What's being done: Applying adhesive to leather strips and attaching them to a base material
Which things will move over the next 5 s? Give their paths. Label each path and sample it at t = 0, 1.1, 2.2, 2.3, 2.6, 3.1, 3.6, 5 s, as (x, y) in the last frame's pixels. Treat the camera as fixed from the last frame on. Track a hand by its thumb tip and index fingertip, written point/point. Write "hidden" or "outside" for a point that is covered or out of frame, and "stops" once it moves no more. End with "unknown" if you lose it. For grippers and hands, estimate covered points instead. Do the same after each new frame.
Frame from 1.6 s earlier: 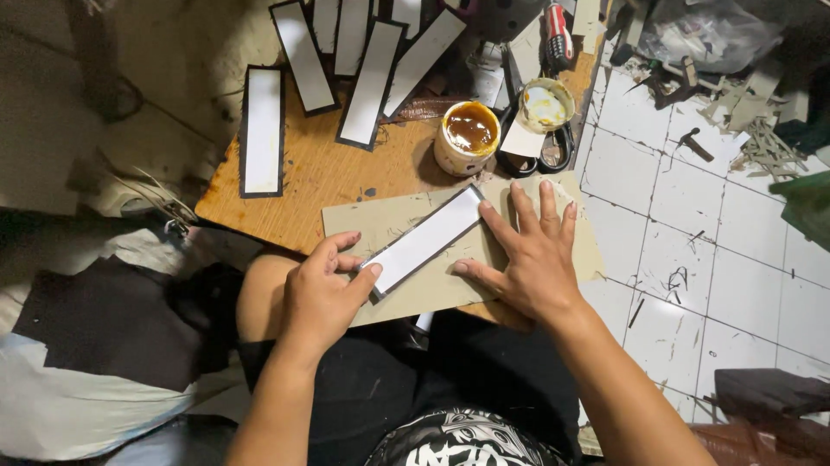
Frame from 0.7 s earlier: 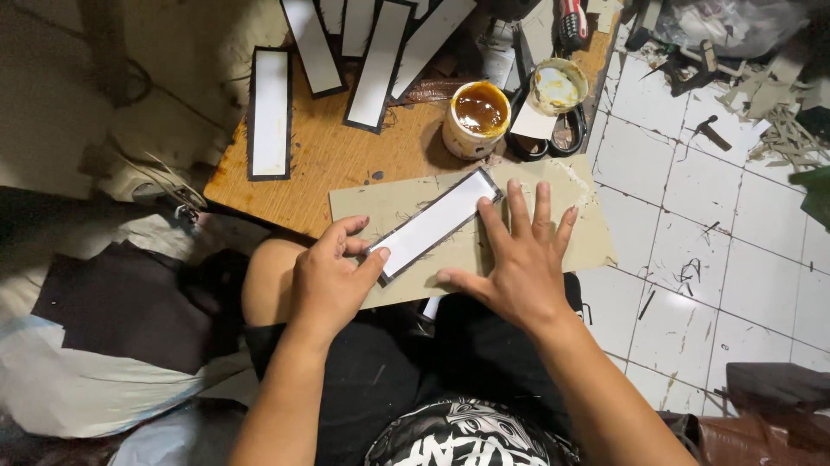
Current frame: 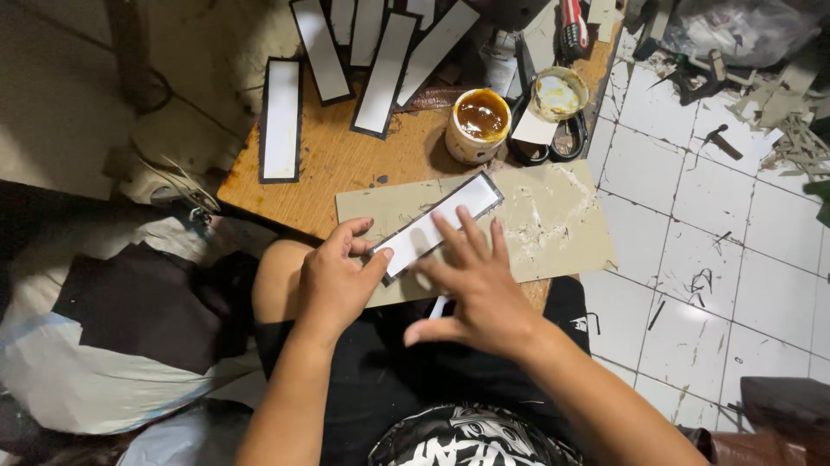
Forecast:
right hand: (403, 347)/(410, 269) (433, 283)/(449, 231) (412, 326)/(425, 273) (429, 311)/(446, 255) (479, 231)/(528, 151) (456, 165)/(487, 104) (413, 299)/(431, 240) (471, 201)/(514, 127)

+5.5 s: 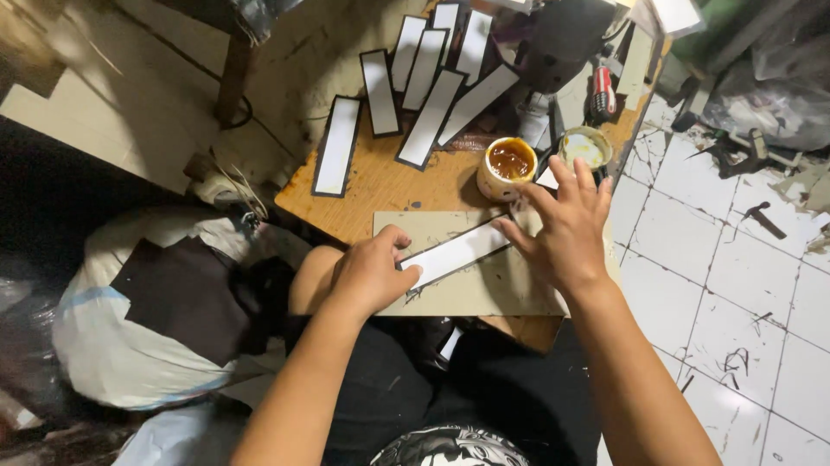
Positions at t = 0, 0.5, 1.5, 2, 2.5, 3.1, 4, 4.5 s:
white strip with black leather border: (459, 252) (462, 249) (454, 252) (353, 144) (411, 125) stops
beige cardboard sheet: (490, 264) (490, 264) (490, 264) (490, 264) (490, 264) (505, 262) (700, 221) (486, 300)
left hand: (414, 271)/(405, 246) (414, 268)/(406, 245) (411, 274)/(421, 260) (336, 190)/(337, 173) (348, 167)/(327, 146) (185, 314)/(201, 318) (403, 352)/(396, 290) (368, 306)/(386, 293)
right hand: (500, 224)/(520, 187) (405, 340)/(421, 284) (490, 294)/(539, 240) (492, 296)/(535, 245) (492, 293)/(537, 241) (496, 291)/(539, 239) (600, 349)/(596, 313) (580, 350)/(586, 333)

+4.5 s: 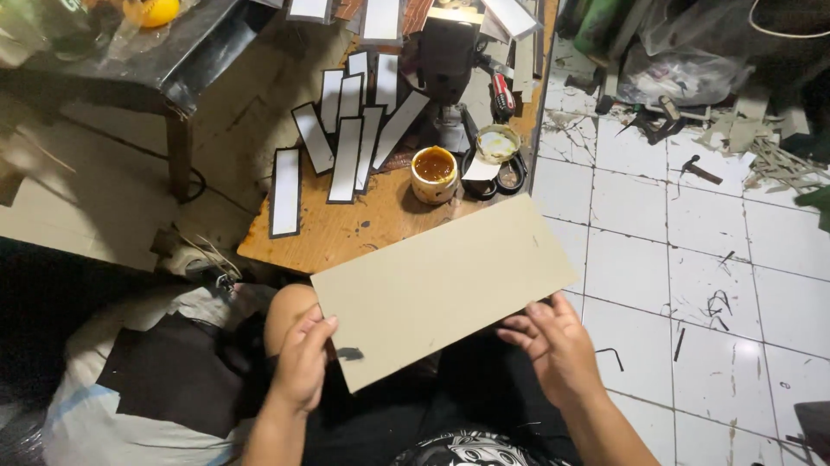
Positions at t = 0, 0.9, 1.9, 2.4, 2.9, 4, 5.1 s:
beige cardboard sheet: (444, 290) (434, 264) stops
glue-stained white jar lid: (497, 144) (497, 144) (544, 158) (519, 213) (469, 206) (488, 257) (368, 252)
small white card scrap: (481, 168) (481, 168) (519, 218) (539, 245) (544, 202) hidden hidden
thin glue stick: hidden hidden hidden hidden hidden (505, 227) (175, 12)
left hand: (335, 319)/(350, 304) (500, 273)/(493, 233) (562, 194)/(536, 129) (527, 243)/(506, 175) (483, 233)/(459, 180) (497, 279)/(484, 230) (376, 280)/(354, 225)
right hand: (528, 307)/(532, 293) (520, 295)/(477, 290) (604, 243)/(596, 224) (540, 204)/(533, 191) (574, 182)/(585, 166) (509, 210)/(520, 160) (202, 12)/outside

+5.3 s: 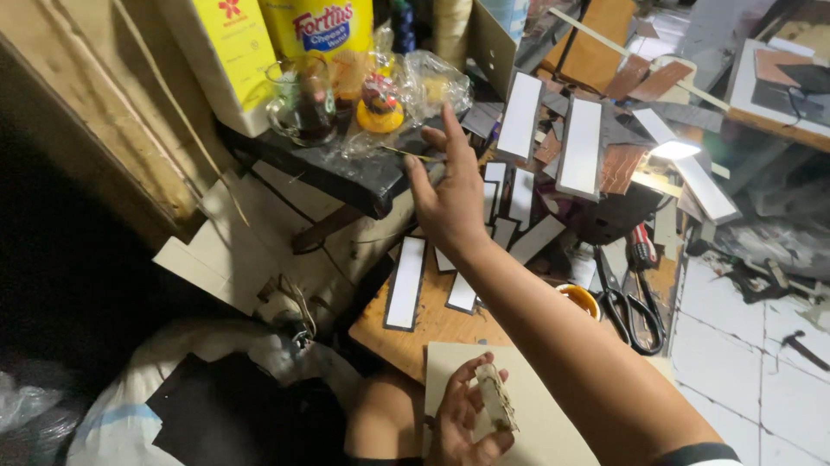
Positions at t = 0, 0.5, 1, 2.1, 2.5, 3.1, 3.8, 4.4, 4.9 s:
glue-stained white jar lid: (497, 399) (483, 396) (447, 363) (414, 358) (491, 405) (557, 298) (568, 306) stops
thin glue stick: (407, 153) (413, 150) (523, 209) (412, 148) hidden hidden hidden hidden hidden
left hand: (507, 436)/(482, 362) (501, 429)/(470, 360) (458, 400)/(430, 332) (444, 375)/(417, 323) (488, 443)/(432, 360) (473, 446)/(453, 375) (508, 415)/(489, 344) (539, 346)/(542, 267) (546, 353)/(546, 272)
right hand: (409, 160)/(448, 104) (431, 182)/(437, 135) (538, 223)/(541, 211) (417, 380)/(423, 295) (501, 441)/(506, 352) (540, 316)/(564, 279) (553, 325)/(576, 282) (562, 330)/(575, 278) (555, 326)/(607, 277)

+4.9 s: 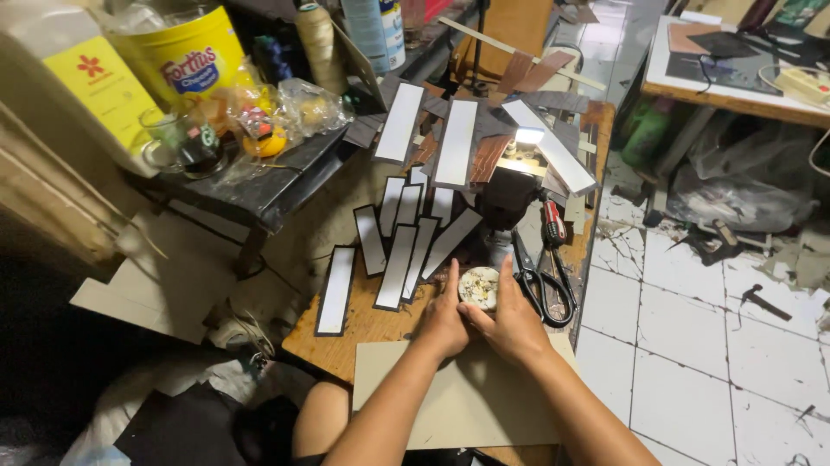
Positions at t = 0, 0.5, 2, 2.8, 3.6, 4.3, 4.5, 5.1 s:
glue jar: (479, 295) (485, 297) (485, 297) (485, 297) (485, 297) (487, 276) stops
glue-stained white jar lid: (479, 286) (485, 287) (485, 287) (485, 287) (485, 287) (487, 266) stops
left hand: (459, 333)/(452, 259) (485, 335)/(434, 262) (348, 451)/(373, 428) (358, 447)/(367, 420) (405, 446)/(373, 393) (390, 451)/(363, 403) stops
right hand: (463, 307)/(508, 256) (604, 352)/(663, 316) (585, 450)/(598, 395) (579, 420)/(594, 381) (525, 409)/(553, 354) (478, 300)/(512, 240) (479, 295)/(515, 238) (574, 187)/(584, 167)

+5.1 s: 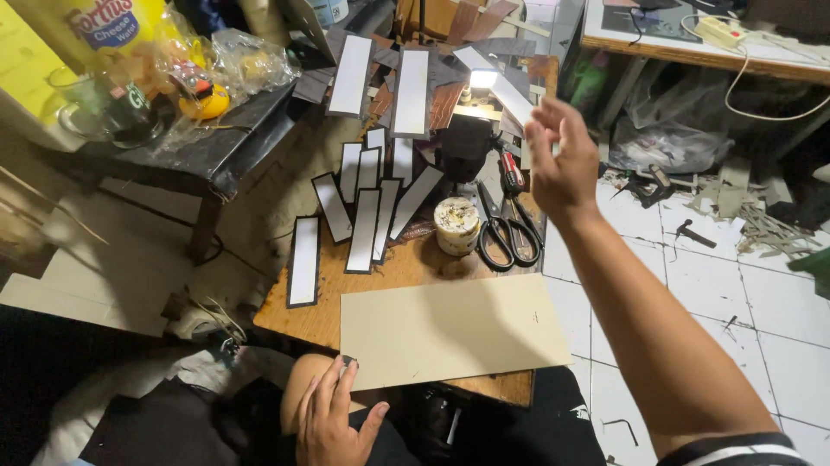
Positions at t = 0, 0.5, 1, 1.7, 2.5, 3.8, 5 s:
left hand: (384, 400)/(353, 364) (380, 398)/(350, 363) (381, 397)/(352, 362) (380, 398)/(350, 361) outside/(437, 390) (460, 239)/(432, 202) (460, 239)/(451, 196)
right hand: (531, 125)/(539, 104) (481, 64)/(486, 43) (486, 56)/(490, 36) (507, 51)/(515, 74) outside/(414, 461) (461, 239)/(470, 205) (461, 241)/(471, 218)

